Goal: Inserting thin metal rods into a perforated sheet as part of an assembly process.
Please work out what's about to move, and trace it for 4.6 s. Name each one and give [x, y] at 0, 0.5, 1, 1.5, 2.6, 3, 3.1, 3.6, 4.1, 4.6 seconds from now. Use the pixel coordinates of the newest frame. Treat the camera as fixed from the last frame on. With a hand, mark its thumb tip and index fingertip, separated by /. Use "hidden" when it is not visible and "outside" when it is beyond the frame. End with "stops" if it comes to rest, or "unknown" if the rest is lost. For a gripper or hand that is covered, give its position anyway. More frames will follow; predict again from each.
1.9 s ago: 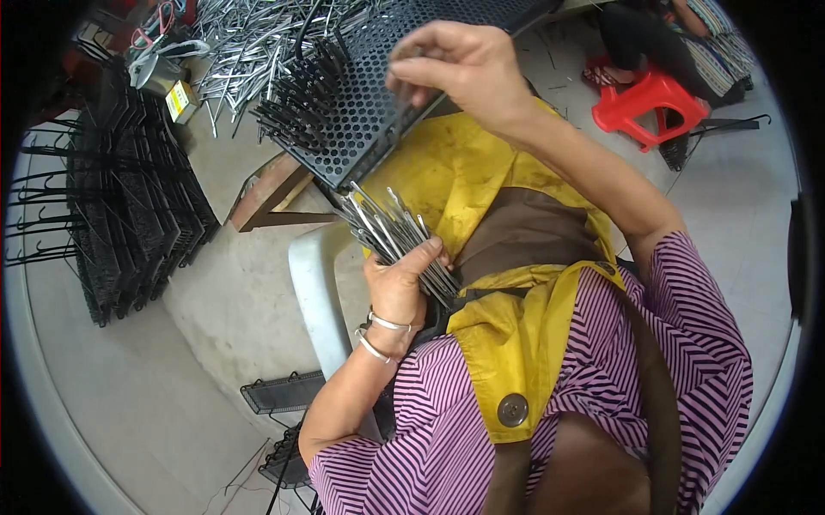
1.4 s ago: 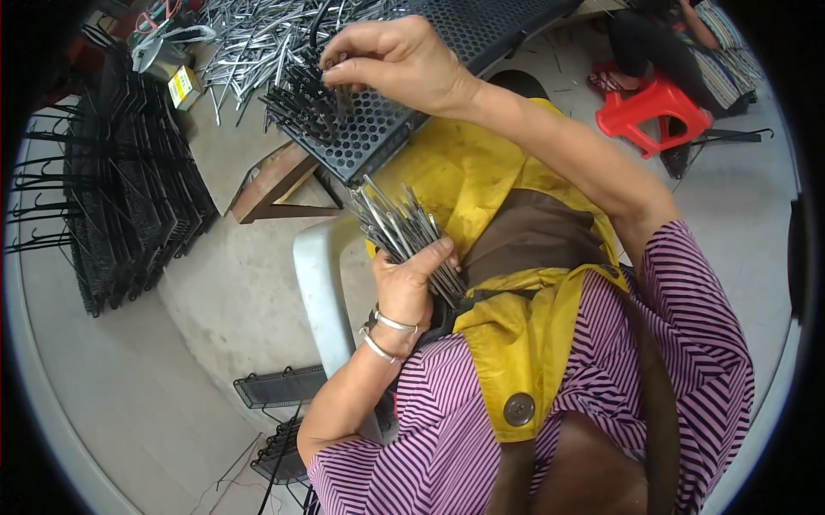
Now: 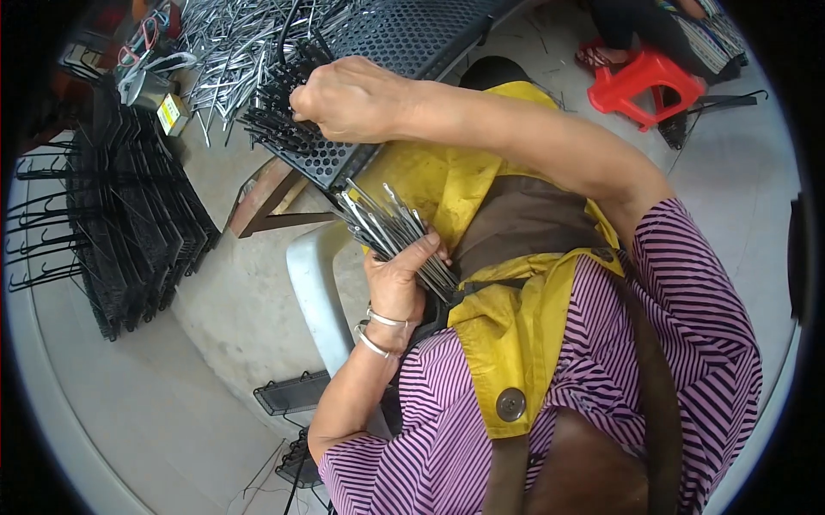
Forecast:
thin metal rod: hidden hidden [427, 210] [324, 91] hidden hidden hidden hidden hidden hidden
thin metal rod: hidden hidden hidden hidden hidden hidden hidden [426, 247] [323, 85] hidden
right hand: [311, 112]/[315, 108] [326, 137]/[342, 123] [416, 168]/[413, 166] [314, 64]/[318, 57] [324, 41]/[328, 31] [286, 72]/[280, 70] [303, 80]/[291, 82] [404, 216]/[402, 213] [316, 56]/[323, 46] [324, 113]/[319, 101]

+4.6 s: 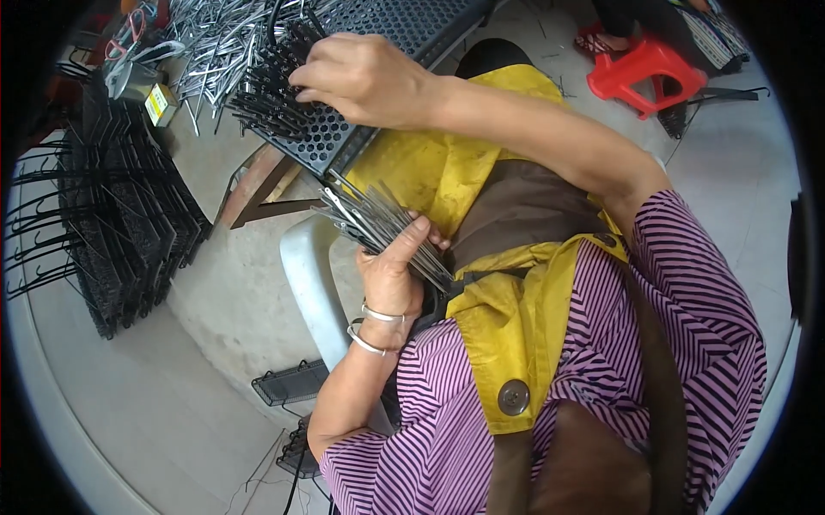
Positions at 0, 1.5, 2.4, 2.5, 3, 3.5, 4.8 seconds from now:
few thin metal rods: hidden hidden [415, 183] [409, 149] [301, 106] [292, 135] hidden
right hand: [313, 97]/[308, 85] [329, 75]/[307, 67] [399, 142]/[397, 144] [401, 97]/[396, 100] [296, 68]/[290, 65] [269, 120]/[268, 115] [303, 63]/[299, 59]

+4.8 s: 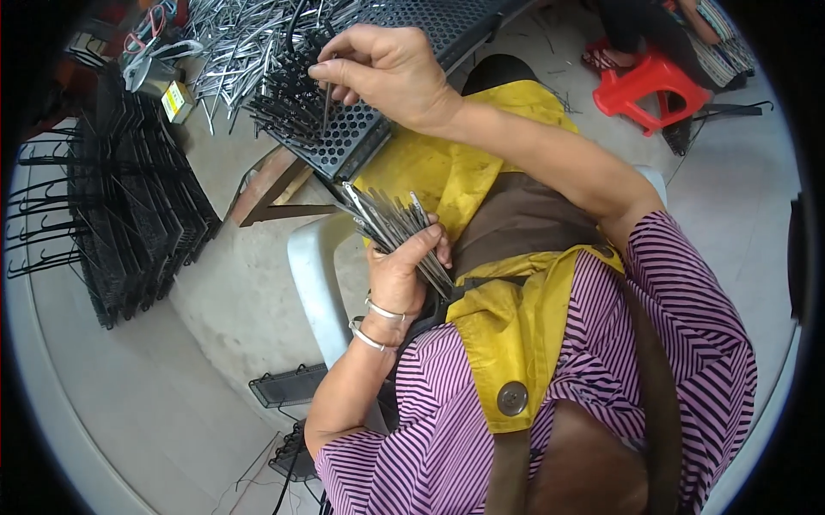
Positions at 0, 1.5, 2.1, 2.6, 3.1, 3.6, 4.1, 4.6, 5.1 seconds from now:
bundle of thin metal rods: [397, 234] [400, 229] [404, 226] [409, 230] [408, 228] [407, 227] [418, 237] [412, 232] [407, 227]
thin metal rod: hidden hidden hidden [389, 215] [342, 95] [324, 119] hidden hidden hidden
few thin metal rods: hidden hidden hidden hidden hidden hidden hidden [384, 144] [338, 110]
right hand: [320, 71]/[316, 67] [284, 120]/[293, 114] [316, 120]/[323, 113] [364, 185]/[361, 177] [349, 51]/[354, 54] [311, 106]/[317, 96] [365, 200]/[371, 198] [364, 91]/[369, 103] [332, 64]/[342, 71]

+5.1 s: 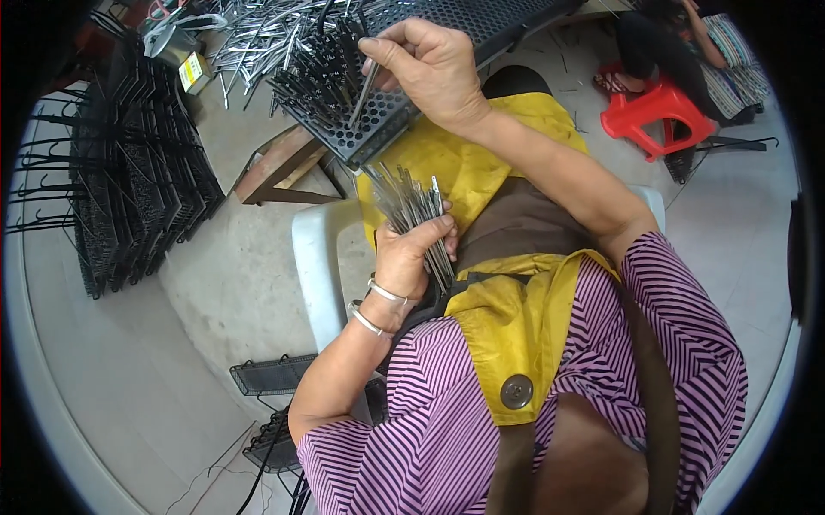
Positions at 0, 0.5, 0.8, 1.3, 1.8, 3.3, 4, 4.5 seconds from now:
right hand: [365, 49]/[373, 58] [378, 47]/[382, 52] [366, 71]/[372, 71] [322, 112]/[341, 103] [333, 128]/[348, 119] [333, 116]/[343, 108] [330, 108]/[336, 103] [332, 114]/[331, 109]

